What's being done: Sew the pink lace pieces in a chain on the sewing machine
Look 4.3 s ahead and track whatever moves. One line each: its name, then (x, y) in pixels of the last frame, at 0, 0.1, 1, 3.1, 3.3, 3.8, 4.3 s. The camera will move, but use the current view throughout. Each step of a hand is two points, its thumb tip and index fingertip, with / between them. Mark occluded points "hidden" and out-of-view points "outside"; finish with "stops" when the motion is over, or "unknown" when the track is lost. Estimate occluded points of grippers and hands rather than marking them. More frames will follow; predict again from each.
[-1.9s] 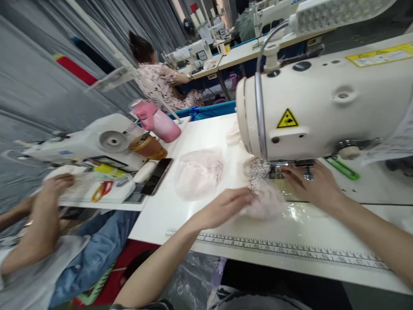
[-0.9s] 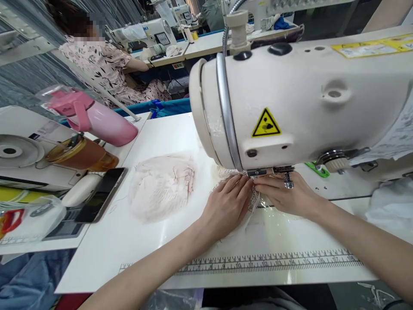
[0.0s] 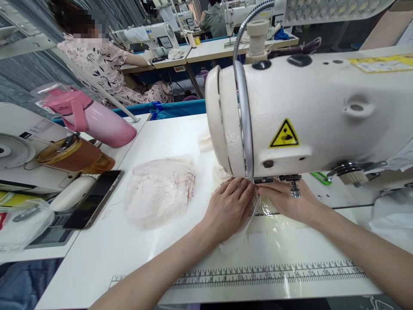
pale pink lace piece: (248, 211) (248, 211) (240, 195) (248, 197) (245, 197) (246, 195) (247, 193)
left hand: (252, 199)/(257, 186) (251, 198)/(257, 185) (216, 215)/(232, 208) (239, 203)/(255, 192) (236, 200)/(251, 190) (240, 203)/(249, 188) (249, 207)/(250, 188)

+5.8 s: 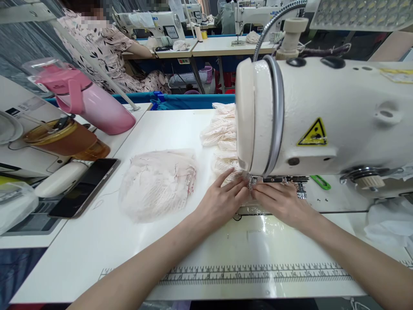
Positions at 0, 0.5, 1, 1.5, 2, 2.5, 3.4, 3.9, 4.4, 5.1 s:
pale pink lace piece: (240, 181) (238, 186) (237, 184) (238, 180) (239, 180) (240, 179) (237, 179) (231, 172) (231, 169) (228, 169)
left hand: (242, 192)/(245, 196) (246, 204)/(244, 207) (246, 213)/(245, 213) (242, 210)/(252, 188) (242, 208)/(252, 187) (246, 208)/(255, 187) (252, 208)/(258, 198) (248, 200)/(250, 195) (246, 196)/(248, 191) (248, 200)/(255, 187)
right hand: (267, 195)/(255, 194) (255, 210)/(252, 206) (257, 214)/(253, 217) (256, 212)/(249, 216) (258, 209)/(251, 214) (264, 203)/(257, 208) (266, 194)/(267, 196) (264, 200)/(253, 202) (265, 193)/(254, 195) (265, 188)/(255, 187)

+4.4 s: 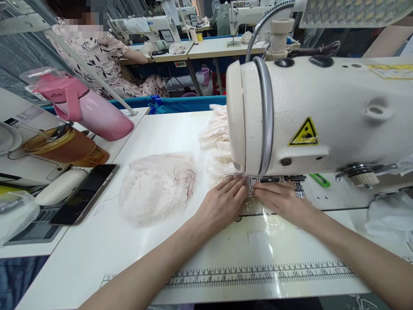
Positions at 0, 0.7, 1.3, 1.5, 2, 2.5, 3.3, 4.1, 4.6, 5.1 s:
pale pink lace piece: (229, 171) (225, 170) (225, 171) (225, 168) (224, 167) (223, 167) (223, 151) stops
pale pink lace piece: (157, 189) (157, 189) (157, 189) (157, 189) (157, 189) (157, 189) (157, 189) (166, 187) (151, 194) (56, 216)
left hand: (246, 196)/(247, 191) (248, 200)/(254, 187) (246, 197)/(254, 188) (247, 198)/(251, 185) (247, 197)/(252, 184) (247, 196)/(251, 181) (244, 169)/(244, 162) (166, 191)/(169, 193) (142, 185)/(142, 185) (54, 201)/(38, 201)
right hand: (264, 193)/(254, 195) (264, 188)/(254, 188) (264, 191)/(257, 184) (260, 194)/(256, 187) (261, 197)/(255, 186) (260, 195)/(254, 181) (271, 189)/(270, 189) (271, 189)/(265, 186) (269, 191)/(265, 182) (267, 185)/(268, 188)

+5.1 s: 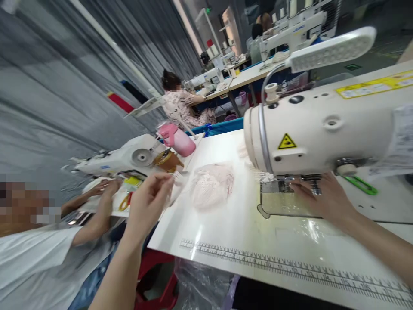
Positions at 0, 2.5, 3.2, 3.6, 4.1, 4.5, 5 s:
pale pink lace piece: (174, 188) (277, 216) (278, 217) (278, 216) (278, 215) (274, 198) (271, 195)
left hand: (176, 179)/(170, 180) (280, 205)/(284, 187) (280, 204)/(285, 187) (280, 204)/(285, 187) (281, 204)/(285, 187) (284, 229)/(283, 226) (257, 211)/(262, 214)
right hand: (292, 185)/(296, 189) (302, 195)/(282, 184) (307, 195)/(287, 185) (306, 195)/(287, 184) (302, 196)/(282, 183) unknown

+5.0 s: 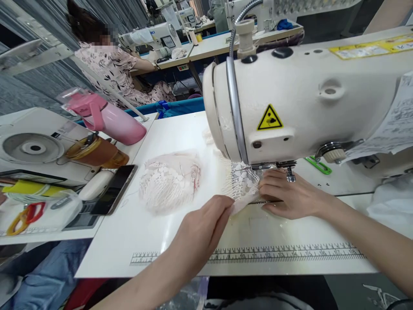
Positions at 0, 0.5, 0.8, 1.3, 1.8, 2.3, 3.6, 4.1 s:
pale pink lace piece: (244, 188) (246, 187) (245, 187) (242, 186) (242, 185) (243, 184) (239, 179) (241, 178)
left hand: (229, 211)/(234, 212) (257, 201)/(248, 207) (259, 206)/(250, 204) (247, 196)/(246, 204) (246, 202)/(253, 199) (247, 199)/(256, 196) (235, 193)/(245, 190) (240, 195)/(251, 178)
right hand: (265, 200)/(267, 201) (260, 209)/(258, 189) (267, 194)/(259, 196) (264, 198)/(260, 202) (266, 197)/(257, 198) (266, 189)/(260, 190) (260, 192)/(251, 195) (262, 185)/(254, 186)

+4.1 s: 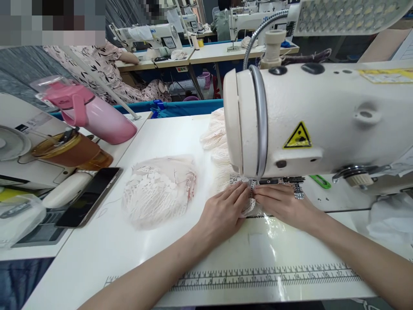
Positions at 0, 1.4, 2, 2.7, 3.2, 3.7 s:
left hand: (240, 208)/(253, 190) (241, 201)/(249, 198) (242, 208)/(251, 191) (246, 206)/(252, 189) (250, 205)/(254, 189) (251, 210)/(260, 194)
right hand: (264, 198)/(255, 198) (265, 198)/(252, 196) (261, 202)/(251, 204) (264, 199)/(256, 200) (270, 194)/(262, 191) (270, 193)/(256, 189)

